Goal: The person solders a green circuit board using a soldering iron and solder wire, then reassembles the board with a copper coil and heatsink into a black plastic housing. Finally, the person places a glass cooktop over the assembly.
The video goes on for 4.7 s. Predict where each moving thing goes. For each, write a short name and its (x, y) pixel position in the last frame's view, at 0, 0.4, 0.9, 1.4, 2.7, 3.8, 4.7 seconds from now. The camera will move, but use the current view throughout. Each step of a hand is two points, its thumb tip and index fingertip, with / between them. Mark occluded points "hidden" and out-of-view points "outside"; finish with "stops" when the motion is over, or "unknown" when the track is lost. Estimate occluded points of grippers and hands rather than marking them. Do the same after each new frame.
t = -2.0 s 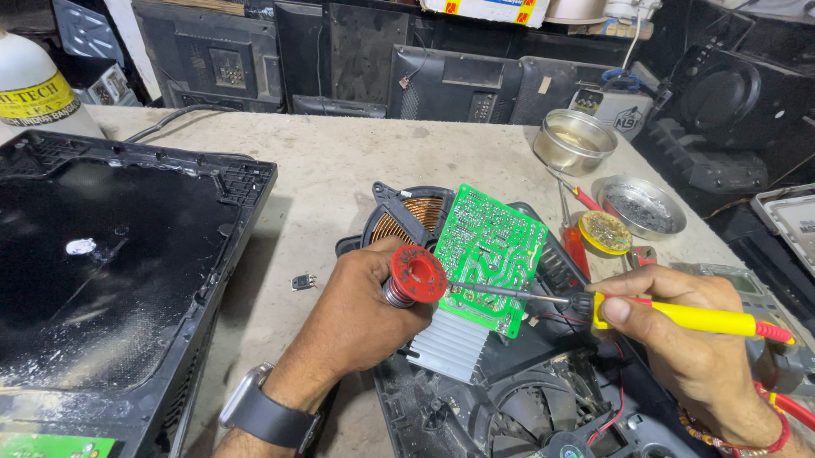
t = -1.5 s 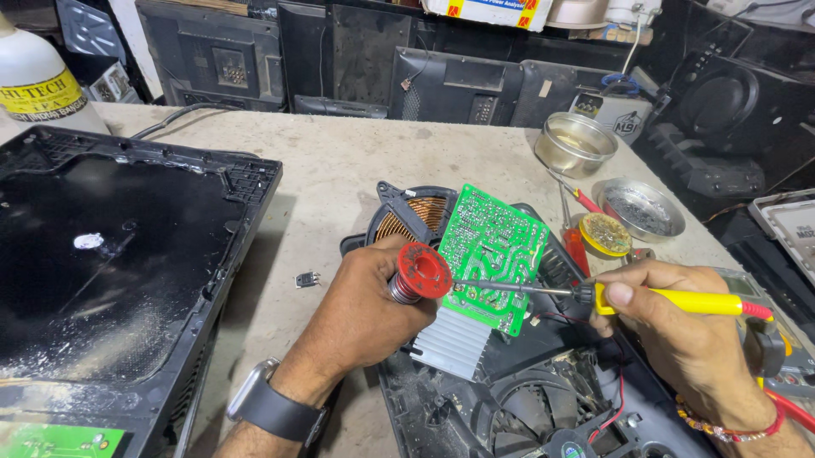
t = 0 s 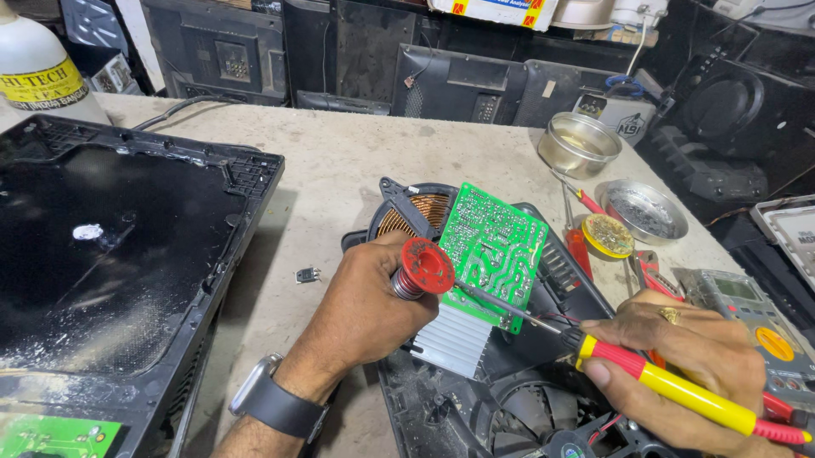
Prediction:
yellow and red soldering iron: (633, 365) (640, 334) (640, 326) (643, 341) (640, 339) (660, 333) (688, 342)
red spool of solder wire: (423, 268) (426, 268) (427, 270) (423, 269) (428, 271) (419, 278) (395, 270)
left hand: (434, 299)/(445, 272) (434, 298)/(450, 267) (437, 296)/(449, 267) (436, 297)/(447, 275) (436, 299)/(447, 269) (440, 305)/(442, 262) (436, 307)/(444, 248)
right hand: (597, 358)/(603, 325) (607, 334)/(601, 310) (609, 324)/(603, 304) (604, 345)/(604, 318) (604, 366)/(599, 344) (625, 336)/(614, 312) (663, 349)/(654, 317)

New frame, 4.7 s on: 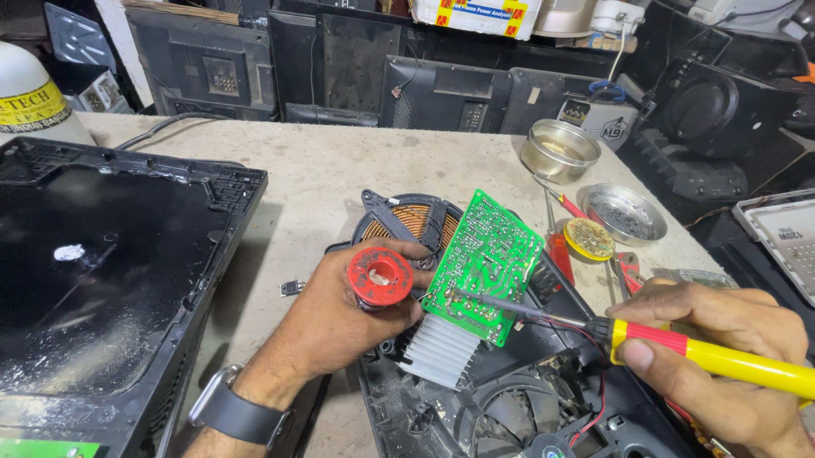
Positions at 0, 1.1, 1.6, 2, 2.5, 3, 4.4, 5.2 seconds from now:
yellow and red soldering iron: (662, 342) (647, 351) (674, 336) (642, 323) (636, 328) (625, 345) (618, 315) (616, 304)
red spool of solder wire: (378, 280) (377, 279) (379, 285) (383, 272) (402, 284) (411, 291) (424, 284) (425, 277)
left hand: (419, 315)/(426, 257) (419, 317)/(424, 261) (418, 328)/(420, 262) (394, 304)/(404, 263) (407, 304)/(410, 248) (417, 316)/(418, 243) (415, 313)/(405, 231) (417, 308)/(401, 231)
right hand: (639, 349)/(630, 319) (610, 349)/(610, 324) (648, 342)/(636, 313) (616, 326)/(601, 303) (606, 329)/(594, 310) (593, 346)/(590, 322) (586, 314)/(575, 304) (587, 305)/(573, 296)

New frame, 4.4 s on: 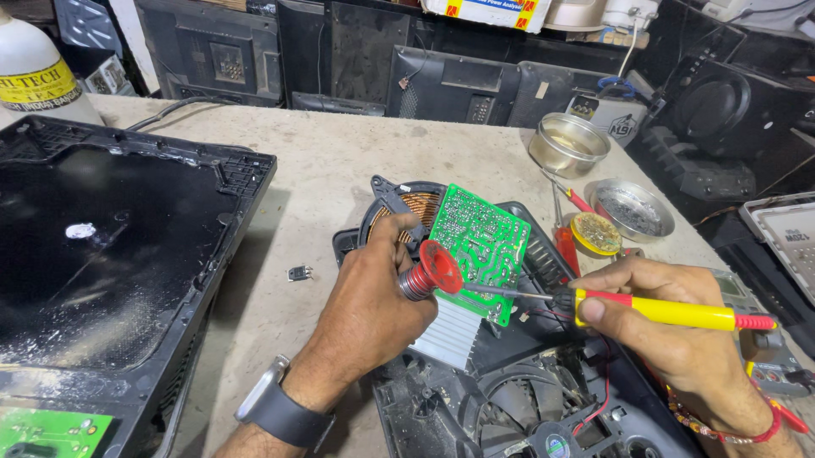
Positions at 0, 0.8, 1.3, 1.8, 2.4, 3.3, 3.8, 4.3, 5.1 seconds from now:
yellow and red soldering iron: (624, 307) (622, 296) (623, 311) (638, 304) (625, 310) (622, 314) (613, 295) (610, 289) (612, 287)
red spool of solder wire: (432, 271) (433, 265) (418, 260) (412, 254) (417, 259) (418, 259) (412, 258) (389, 241) (412, 258)
left hand: (422, 300)/(413, 218) (424, 295)/(410, 218) (416, 292)/(405, 217) (414, 289)/(402, 212) (415, 283)/(410, 207) (414, 286)/(409, 211) (396, 278)/(404, 202) (400, 282)/(385, 221) (408, 291)/(402, 226)

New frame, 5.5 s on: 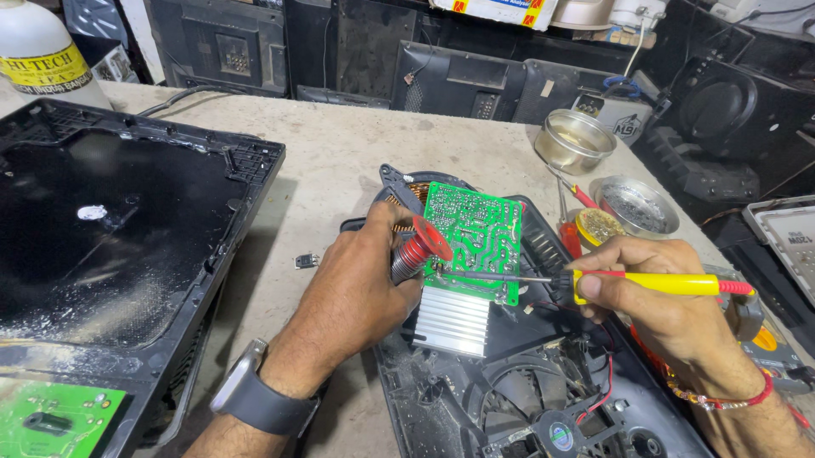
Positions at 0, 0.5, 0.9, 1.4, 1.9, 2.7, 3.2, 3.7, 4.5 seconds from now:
yellow and red soldering iron: (618, 281) (619, 280) (622, 282) (632, 297) (640, 295) (644, 286) (633, 297) (630, 279) (628, 270)
red spool of solder wire: (422, 247) (423, 247) (411, 240) (402, 235) (395, 234) (427, 250) (430, 255) (443, 258) (441, 257)
left hand: (413, 280)/(410, 215) (416, 280)/(412, 212) (420, 273)/(410, 210) (408, 273)/(393, 207) (411, 273)/(392, 208) (427, 281)/(412, 204) (427, 284)/(418, 203) (426, 288)/(426, 202) (429, 293)/(414, 212)
right hand: (589, 286)/(576, 281) (589, 286)/(576, 281) (594, 287)/(580, 279) (600, 303)/(588, 287) (613, 298)/(595, 284) (614, 287)/(598, 277) (601, 299)/(593, 287) (606, 276)/(589, 278) (603, 266)/(586, 267)

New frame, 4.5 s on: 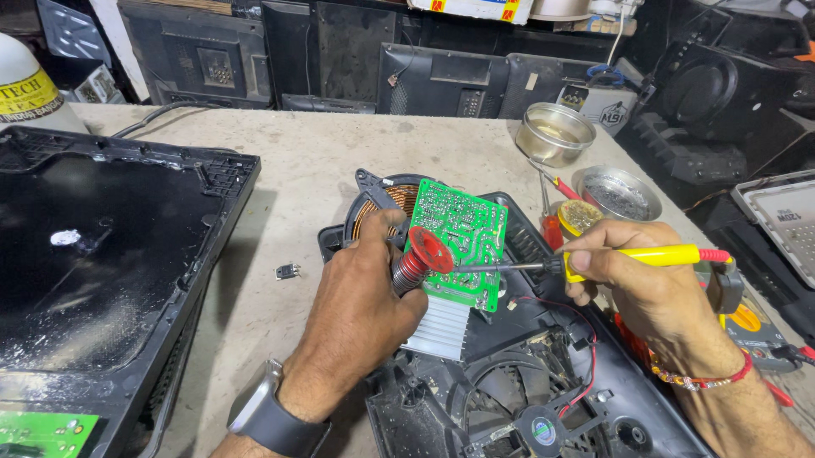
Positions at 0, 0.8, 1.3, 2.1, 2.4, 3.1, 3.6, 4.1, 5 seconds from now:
red spool of solder wire: (422, 258) (418, 256) (422, 255) (423, 256) (424, 255) (390, 241) (370, 244) (395, 271) (399, 272)
left hand: (411, 295)/(393, 215) (410, 287)/(393, 218) (417, 284)/(395, 213) (417, 284)/(395, 211) (420, 285)/(401, 217) (399, 266)/(371, 204) (400, 282)/(367, 219) (404, 306)/(410, 260) (412, 304)/(415, 261)
right hand: (583, 257)/(568, 259) (581, 252)/(569, 254) (582, 262)/(568, 263) (574, 279)/(566, 270) (577, 285)/(569, 274) (575, 268)/(563, 255) (579, 259)/(562, 248) (594, 256)/(577, 245) (592, 266)/(578, 257)

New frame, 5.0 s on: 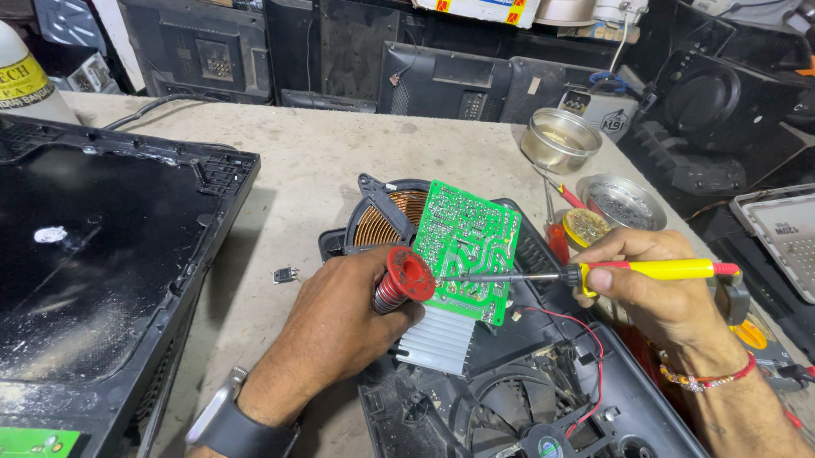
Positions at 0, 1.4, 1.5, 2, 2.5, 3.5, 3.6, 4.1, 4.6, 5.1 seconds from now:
yellow and red soldering iron: (620, 271) (630, 287) (642, 285) (634, 306) (634, 309) (628, 287) (629, 285) (613, 280) (605, 279) (611, 278)
red spool of solder wire: (404, 279) (403, 280) (404, 280) (403, 281) (403, 281) (414, 269) (419, 271) (433, 273) (441, 272) (403, 242)
left hand: (417, 312)/(420, 267) (413, 313)/(411, 267) (413, 313)/(410, 267) (412, 317)/(410, 271) (410, 317)/(414, 265) (405, 300)/(410, 226) (406, 298)/(411, 223) (416, 302)/(416, 216) (418, 303)/(422, 218) (399, 267)/(398, 199)
right hand: (599, 277)/(584, 267) (601, 294)/(589, 279) (609, 292)/(596, 276) (598, 312)/(591, 295) (599, 313)/(591, 296) (604, 296)/(588, 279) (604, 295)/(587, 279) (588, 289)/(573, 276) (580, 285)/(564, 274) (588, 286)/(571, 274)

